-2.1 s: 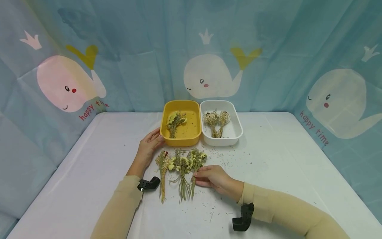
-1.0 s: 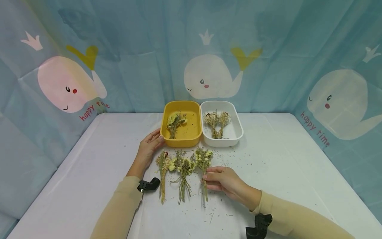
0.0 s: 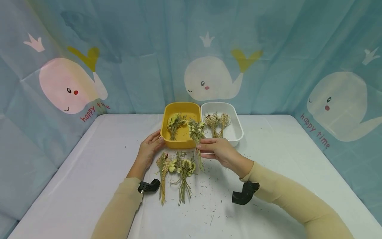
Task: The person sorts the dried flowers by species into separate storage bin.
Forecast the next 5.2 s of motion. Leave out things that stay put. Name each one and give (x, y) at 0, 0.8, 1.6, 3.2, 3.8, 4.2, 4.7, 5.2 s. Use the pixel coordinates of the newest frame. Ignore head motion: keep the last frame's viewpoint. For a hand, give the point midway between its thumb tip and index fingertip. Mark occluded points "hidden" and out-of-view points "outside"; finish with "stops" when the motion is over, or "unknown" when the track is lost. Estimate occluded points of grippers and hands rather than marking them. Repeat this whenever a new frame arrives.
yellow dried flower bunch: (197, 138) (190, 121) (183, 114) (181, 121) (181, 122) (185, 123) stops
right hand: (196, 145) (186, 127) (179, 117) (175, 129) (177, 129) (180, 131) (190, 151) (190, 166)

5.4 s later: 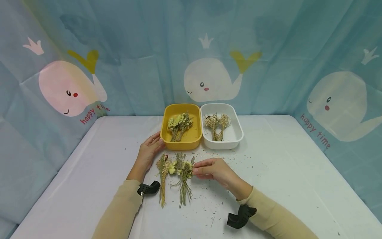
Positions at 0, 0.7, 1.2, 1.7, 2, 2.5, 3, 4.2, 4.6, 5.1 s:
yellow dried flower bunch tied with twine: (178, 173) (178, 173) (178, 173) (178, 173) (178, 173) (178, 173) (179, 173) (182, 172) (185, 173) (189, 171)
right hand: (190, 170) (187, 178) (185, 183) (184, 187) (183, 189) (183, 190) (183, 190) (184, 188) (188, 190) (194, 191)

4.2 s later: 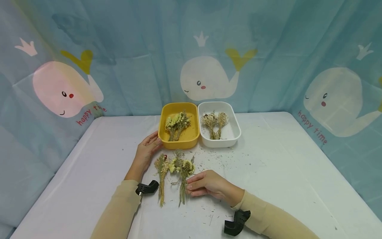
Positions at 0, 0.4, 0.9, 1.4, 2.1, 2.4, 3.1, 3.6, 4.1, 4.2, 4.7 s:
yellow dried flower bunch tied with twine: (180, 171) (183, 173) (187, 170) (189, 168) (190, 159) (190, 151) (184, 130) (180, 121) (175, 117) (174, 117) (174, 120)
right hand: (182, 187) (187, 189) (192, 190) (194, 187) (194, 181) (194, 174) (187, 149) (179, 136) (173, 127) stops

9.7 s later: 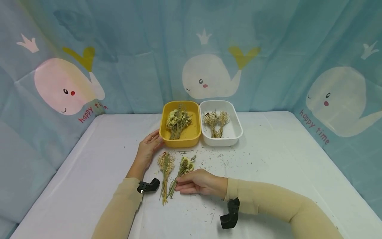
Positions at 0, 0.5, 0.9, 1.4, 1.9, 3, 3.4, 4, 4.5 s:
yellow dried flower bunch: (181, 173) (180, 171) (177, 170) (174, 168) (174, 166) (181, 163) (181, 155) (182, 143) (181, 130)
right hand: (172, 182) (170, 180) (168, 178) (167, 176) (166, 173) (175, 172) (175, 165) (177, 153) (177, 139)

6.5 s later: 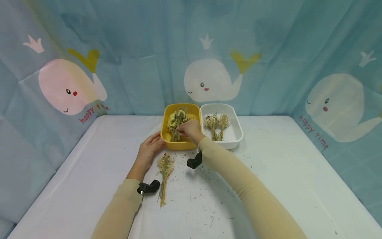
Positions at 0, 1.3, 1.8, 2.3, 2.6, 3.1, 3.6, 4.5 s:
yellow dried flower bunch: (179, 122) (185, 130) stops
right hand: (173, 127) (173, 134) (172, 154) (171, 167) (168, 172) (162, 176) stops

